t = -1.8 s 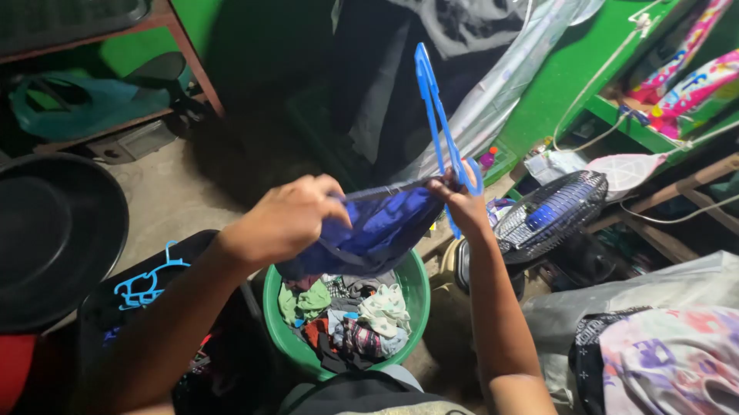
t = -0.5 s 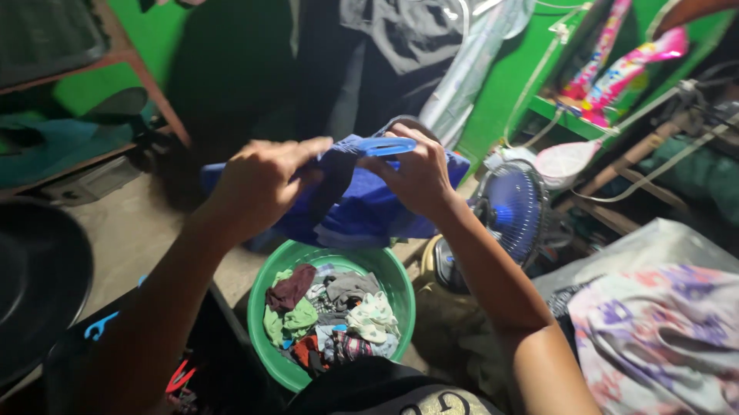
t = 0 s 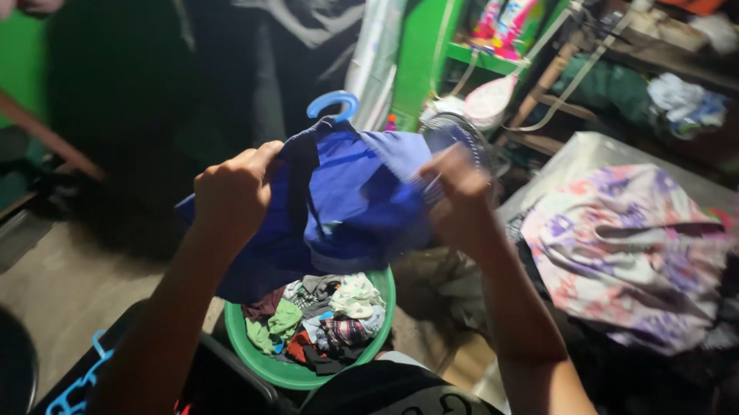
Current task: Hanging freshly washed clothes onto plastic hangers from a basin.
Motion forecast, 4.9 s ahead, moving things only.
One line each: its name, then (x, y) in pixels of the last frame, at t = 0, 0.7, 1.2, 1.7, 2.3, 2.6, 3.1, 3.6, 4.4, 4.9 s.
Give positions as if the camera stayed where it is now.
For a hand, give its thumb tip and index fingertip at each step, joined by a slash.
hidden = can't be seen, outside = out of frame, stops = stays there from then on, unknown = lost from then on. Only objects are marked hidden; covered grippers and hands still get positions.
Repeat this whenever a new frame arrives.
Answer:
blue garment: (329, 213) (516, 286) (626, 299) (620, 303) hidden hidden hidden hidden hidden hidden
pink plastic hanger: hidden hidden hidden hidden hidden hidden outside outside outside (175, 406)
left hand: (276, 168)/(281, 149) (604, 268)/(642, 230) (714, 361)/(736, 324) (676, 344)/(694, 315) (385, 318)/(381, 307) (277, 376)/(274, 370) outside outside outside (236, 410)/(236, 408)
right hand: (437, 163)/(440, 156) (688, 295)/(701, 283) outside (695, 285)/(730, 282) (393, 299)/(379, 294) (297, 382)/(281, 377) outside outside outside outside

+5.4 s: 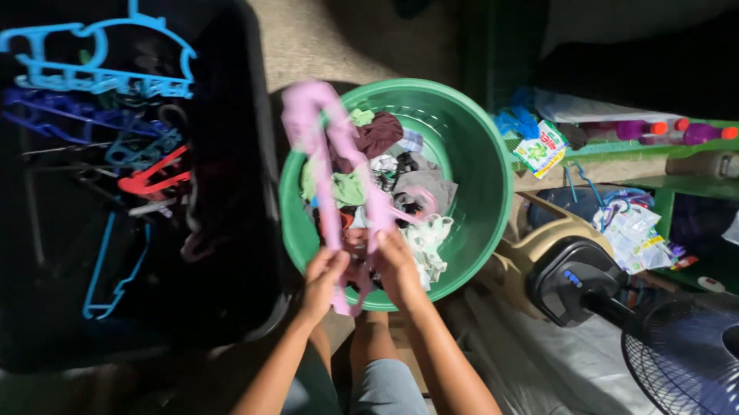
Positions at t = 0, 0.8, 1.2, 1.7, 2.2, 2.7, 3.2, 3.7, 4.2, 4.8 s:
pink plastic hanger: (346, 196) (483, 201) (474, 214) (564, 208) (618, 224) outside (546, 276) outside outside hidden
checkered shorts with green waistband: (385, 172) (385, 172) (394, 160) (543, 253) (464, 344) outside (447, 296) outside outside hidden
left hand: (343, 257)/(345, 258) (378, 178)/(375, 162) (378, 204)/(373, 202) (456, 296)/(443, 294) (364, 228)/(392, 232) unknown
right hand: (381, 236)/(365, 228) (483, 223)/(489, 211) (445, 242)/(456, 229) (464, 252)/(482, 236) (555, 247)/(561, 228) outside (529, 272)/(528, 259) outside outside outside

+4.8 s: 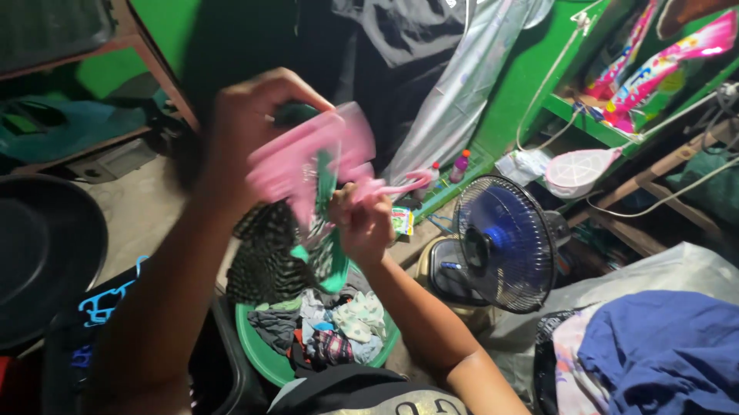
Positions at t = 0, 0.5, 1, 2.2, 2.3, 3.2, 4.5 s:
pink plastic hanger: (335, 167) (330, 162) (434, 184) outside outside hidden hidden
checkered shorts with green waistband: (283, 248) (325, 222) (396, 232) outside outside hidden hidden
pink plastic hanger: (196, 382) (196, 382) (196, 382) (196, 382) (196, 382) (196, 382) outside
left hand: (328, 132)/(321, 111) (209, 128)/(199, 131) (397, 188)/(391, 175) outside outside (317, 375)/(313, 363) outside
right hand: (387, 199)/(358, 203) (366, 160)/(363, 150) (451, 198)/(465, 177) outside outside (324, 368)/(307, 357) outside

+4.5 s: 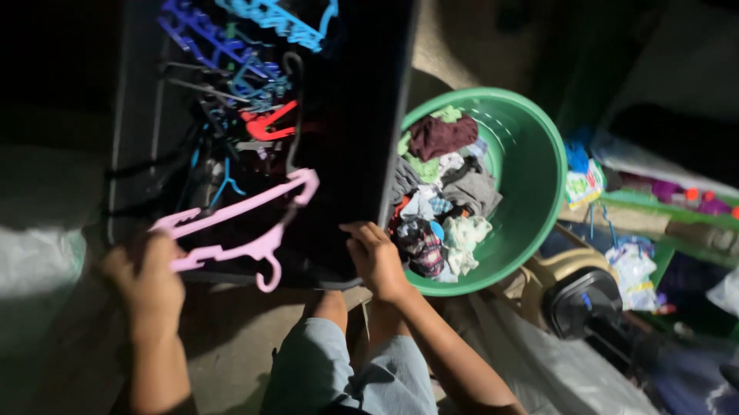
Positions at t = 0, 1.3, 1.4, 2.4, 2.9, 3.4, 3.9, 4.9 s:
pink plastic hanger: (237, 231) (541, 218) (541, 216) outside (672, 217) outside outside outside
light green garment with blue trim: (423, 166) (423, 166) (391, 141) outside hidden (558, 287) outside outside
left hand: (162, 235)/(177, 253) (403, 161)/(405, 146) (400, 161)/(398, 151) (653, 386)/(670, 398) outside outside (642, 171)/(645, 163) outside
right hand: (352, 242)/(346, 228) (506, 254)/(502, 247) (505, 254)/(502, 246) (636, 290)/(656, 274) (550, 233)/(564, 225) (619, 192)/(637, 191) outside outside

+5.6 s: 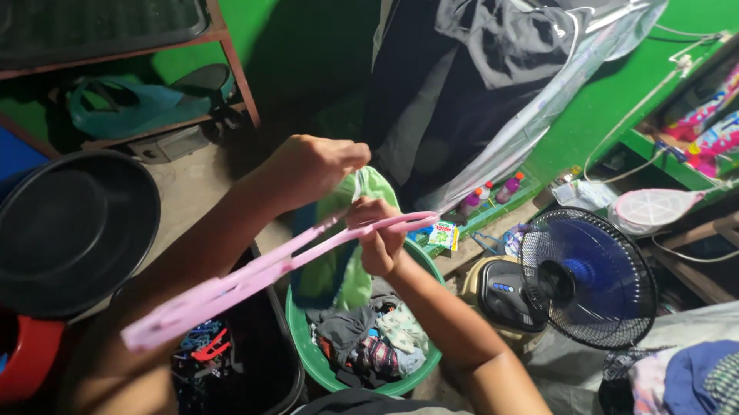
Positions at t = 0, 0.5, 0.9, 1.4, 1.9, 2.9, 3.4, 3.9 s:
pink plastic hanger: (300, 259) (358, 210) (472, 148) (489, 190) (510, 206) (534, 232) (562, 238) (548, 226)
light green garment with blue trim: (344, 236) (382, 201) (403, 217) (421, 245) (478, 274) (476, 278) (518, 280) (514, 283)
left hand: (352, 168)/(354, 164) (363, 173)/(362, 161) (420, 134)/(420, 106) (393, 169)/(463, 136) (438, 159)/(447, 156) (522, 224)/(533, 216) (540, 224)/(560, 214) (533, 222)/(543, 215)
right hand: (376, 222)/(359, 213) (422, 191)/(425, 203) (548, 179)/(523, 182) (562, 203)/(562, 198) (520, 217)/(518, 204) (578, 271)/(579, 249) (620, 269)/(623, 265) (679, 273)/(678, 271)

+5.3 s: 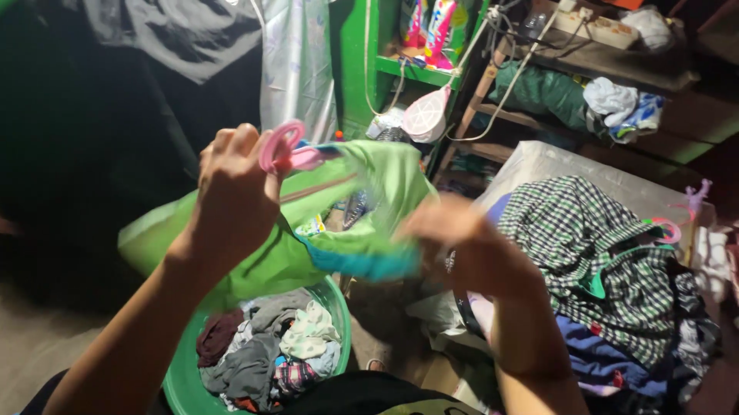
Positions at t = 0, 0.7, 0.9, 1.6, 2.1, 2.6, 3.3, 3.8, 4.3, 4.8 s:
pink plastic hanger: (298, 164) (737, 228) outside hidden hidden hidden hidden hidden hidden hidden
light green garment with blue trim: (306, 231) (606, 257) (623, 286) (555, 227) hidden hidden hidden hidden hidden hidden
thin blue hanger: hidden hidden hidden hidden outside outside outside (7, 394) (173, 255) (207, 244)
light gray garment: hidden hidden hidden hidden (261, 301) (261, 301) (261, 301) (261, 301) (261, 301) (237, 298)
left hand: (286, 164)/(290, 134) (642, 265)/(684, 201) (647, 317)/(673, 269) (440, 233)/(436, 213) (204, 400)/(200, 399) outside outside (236, 394)/(227, 387) (224, 322)/(207, 316) (232, 311)/(231, 311)
right hand: (443, 217)/(426, 211) outside outside (441, 225)/(432, 211) (192, 414)/outside outside outside (182, 370)/(183, 373) (253, 271)/(254, 276) (277, 280)/(280, 279)

